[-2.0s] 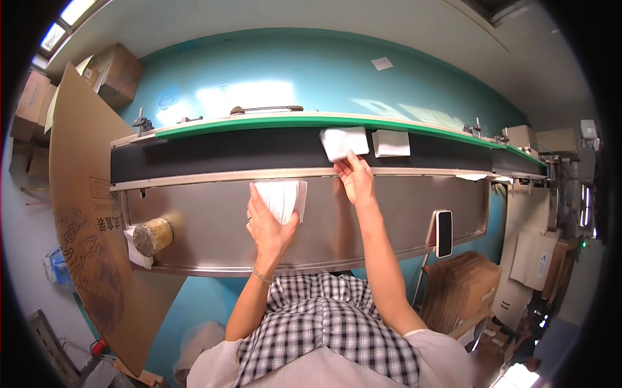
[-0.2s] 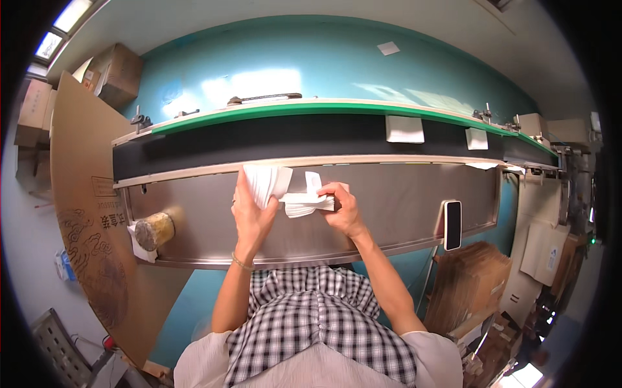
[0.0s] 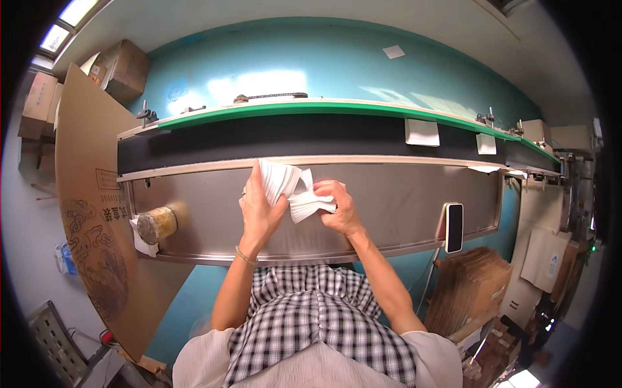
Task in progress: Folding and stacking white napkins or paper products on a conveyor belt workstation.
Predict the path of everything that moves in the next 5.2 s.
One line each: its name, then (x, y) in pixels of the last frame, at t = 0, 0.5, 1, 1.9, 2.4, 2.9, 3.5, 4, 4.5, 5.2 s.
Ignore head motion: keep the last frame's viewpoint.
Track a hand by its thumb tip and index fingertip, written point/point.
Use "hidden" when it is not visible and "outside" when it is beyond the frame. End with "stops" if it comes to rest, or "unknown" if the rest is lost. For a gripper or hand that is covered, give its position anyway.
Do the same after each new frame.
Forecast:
small stack of white napkins: (278, 180) (278, 187) (286, 192) (287, 192) (281, 193) (290, 192) (276, 192) (293, 190) (245, 236) (187, 285)
white napkin bundle: (311, 204) (339, 154) (437, 137) (437, 137) (437, 137) (437, 137) (437, 137) (437, 137) (437, 137) hidden
white napkin bundle: hidden hidden hidden hidden (288, 190) (426, 143) (426, 143) (426, 143) (426, 143) hidden
white napkin bundle: hidden hidden hidden hidden hidden hidden (312, 176) (374, 147) (374, 147) hidden
left hand: (279, 197)/(251, 163) (283, 199)/(254, 167) (305, 206)/(269, 175) (299, 204)/(273, 173) (288, 203)/(267, 175) (298, 204)/(278, 175) (275, 199)/(269, 179) (287, 215)/(282, 192) (242, 251)/(244, 234) (186, 294)/(187, 278)
right hand: (323, 207)/(319, 193) (356, 152)/(365, 131) (293, 184)/(302, 173) (288, 186)/(299, 174) (303, 186)/(301, 180) (287, 185)/(297, 176) (325, 176)/(325, 163) (321, 190)/(323, 174) (252, 225)/(247, 212) (200, 258)/(199, 255)

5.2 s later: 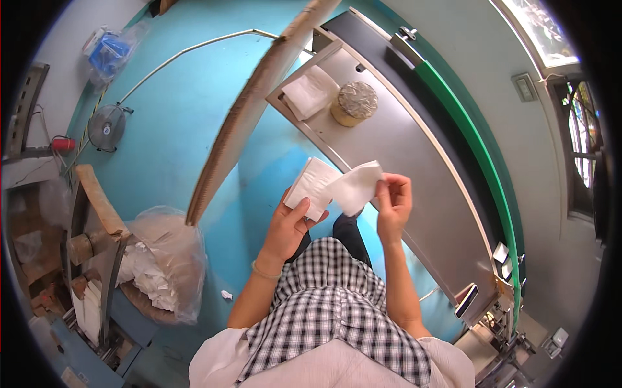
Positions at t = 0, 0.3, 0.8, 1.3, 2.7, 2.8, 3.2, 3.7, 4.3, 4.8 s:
small stack of white napkins: (311, 188) (291, 185) (281, 179) (278, 181) (290, 169) (311, 160) (412, 175) (421, 158) (383, 170) hidden
few loose white napkins: (356, 187) (367, 179) (357, 150) (357, 150) (357, 150) (357, 150) (357, 150) (357, 150) hidden hidden
left hand: (304, 197)/(310, 181) (282, 193)/(290, 177) (272, 187)/(278, 172) (270, 187)/(275, 173) (280, 166)/(289, 153) (293, 160)/(304, 149) (403, 179)/(410, 159) (410, 165)/(414, 140) (370, 179)/(365, 162) unknown
right hand: (379, 184)/(382, 180) (378, 180)/(380, 178) (324, 132)/(328, 115) (322, 89)/(319, 86) (327, 133)/(331, 128) (339, 146)/(342, 141) (412, 187)/(425, 170) (429, 169)/(440, 155) (395, 174)/(405, 152) unknown

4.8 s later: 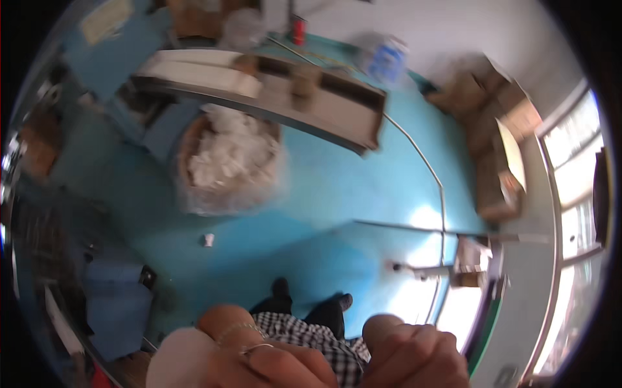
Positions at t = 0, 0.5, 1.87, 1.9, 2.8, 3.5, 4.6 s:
left hand: outside (186, 189)/(178, 182) (220, 93)/(219, 90) (222, 92)/(221, 89) (213, 130)/(209, 127) (224, 271)/(216, 276) (224, 255)/(215, 258)
right hand: outside (243, 141)/(247, 135) (223, 133)/(228, 120) (225, 139)/(230, 125) (198, 113)/(202, 105) (225, 251)/(225, 248) (247, 165)/(252, 159)

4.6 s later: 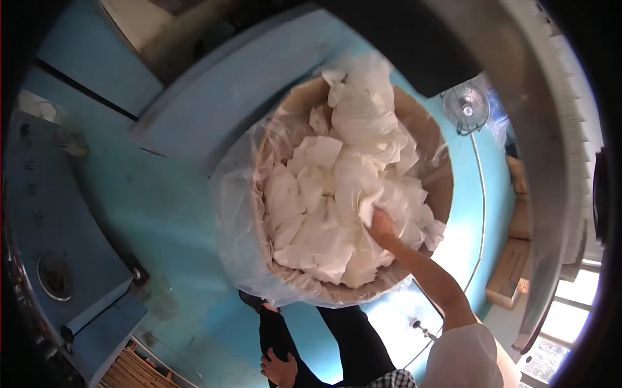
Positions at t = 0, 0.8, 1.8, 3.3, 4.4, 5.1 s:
long row of folded white napkins: (436, 59) (436, 59) (436, 59) (457, 71) (544, 292) (547, 275)
tape-wrapped cylindrical weight: hidden hidden (561, 257) (575, 260) (549, 250) (533, 117)
left hand: (292, 353)/(271, 347) (284, 349)/(268, 347) (541, 242)/(563, 211) outside (557, 282)/(547, 252) (544, 295)/(551, 248)
right hand: (358, 218)/(366, 204) (304, 226)/(314, 201) (553, 265)/(573, 238) (541, 236)/(557, 188) (552, 236)/(561, 212) (526, 138)/(485, 71)

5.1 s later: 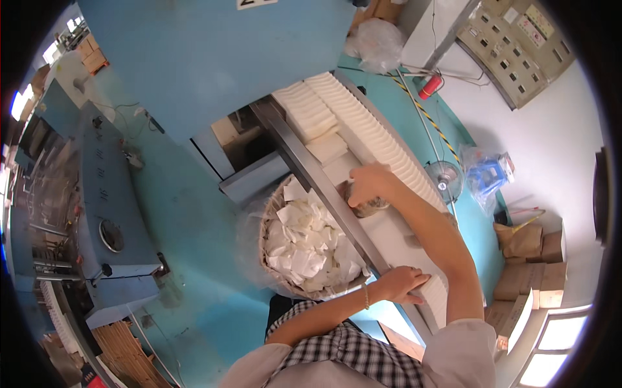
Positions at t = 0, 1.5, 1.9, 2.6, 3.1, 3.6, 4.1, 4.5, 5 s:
long row of folded white napkins: (434, 296) (449, 327) (451, 328) (449, 326) (442, 318) (443, 315) (447, 315) (482, 362) hidden
tape-wrapped cylindrical weight: (365, 197) (345, 158) (345, 158) (345, 158) (345, 158) (345, 158) (345, 158) (345, 158) hidden
left hand: (421, 304)/(429, 274) (412, 302)/(437, 274) (412, 298)/(439, 271) (410, 299)/(438, 271) (409, 294)/(436, 270) (406, 293)/(432, 266) (421, 307)/(439, 281) (464, 347)/(492, 336) unknown
right hand: (358, 206)/(361, 177) (471, 338)/(466, 333) (454, 346)/(456, 345) (438, 346)/(459, 326) (445, 343)/(459, 325) (448, 339)/(469, 320) (434, 332)/(457, 319) (459, 382)/(483, 381) unknown

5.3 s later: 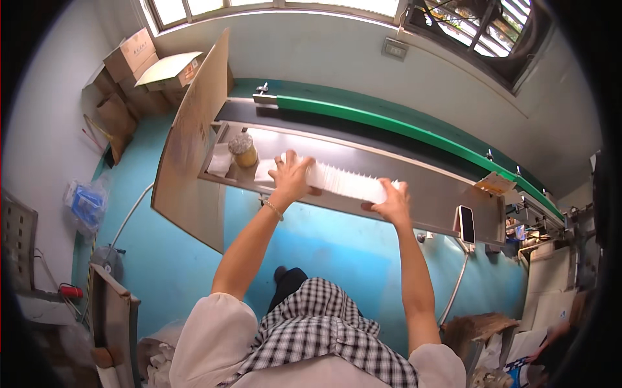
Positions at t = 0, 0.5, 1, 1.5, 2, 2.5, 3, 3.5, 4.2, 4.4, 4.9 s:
long row of folded white napkins: (342, 181) (336, 173) (310, 163) (336, 157) (345, 160) (342, 152) (334, 155) (331, 155) (326, 153) (326, 153) (330, 149)
white napkin bundle: hidden hidden hidden hidden (427, 107) (438, 86) stops
white napkin bundle: hidden hidden hidden hidden hidden (405, 124) (443, 122) stops
white napkin bundle: hidden hidden hidden hidden hidden hidden hidden (402, 125) (426, 117) stops
white napkin bundle: hidden hidden hidden hidden hidden hidden hidden hidden (371, 149) (373, 150) (404, 138)
left hand: (316, 196)/(313, 163) (294, 164)/(277, 150) (271, 159)/(253, 139) (359, 157)/(358, 133) (384, 168)/(388, 155) (379, 170)/(387, 153) (376, 167)/(381, 152) (373, 166)/(375, 151) (364, 165)/(369, 148) (362, 163)/(364, 146) (360, 162)/(362, 146)
right hand: (369, 206)/(383, 178) (387, 176)/(391, 180) (347, 179)/(375, 175) (397, 169)/(394, 175) (393, 170)/(390, 175) (382, 162)/(385, 166) (394, 157)/(393, 160) (392, 160)/(390, 163) (369, 159)/(371, 162) (375, 160)/(370, 165) (433, 194)/(449, 190)

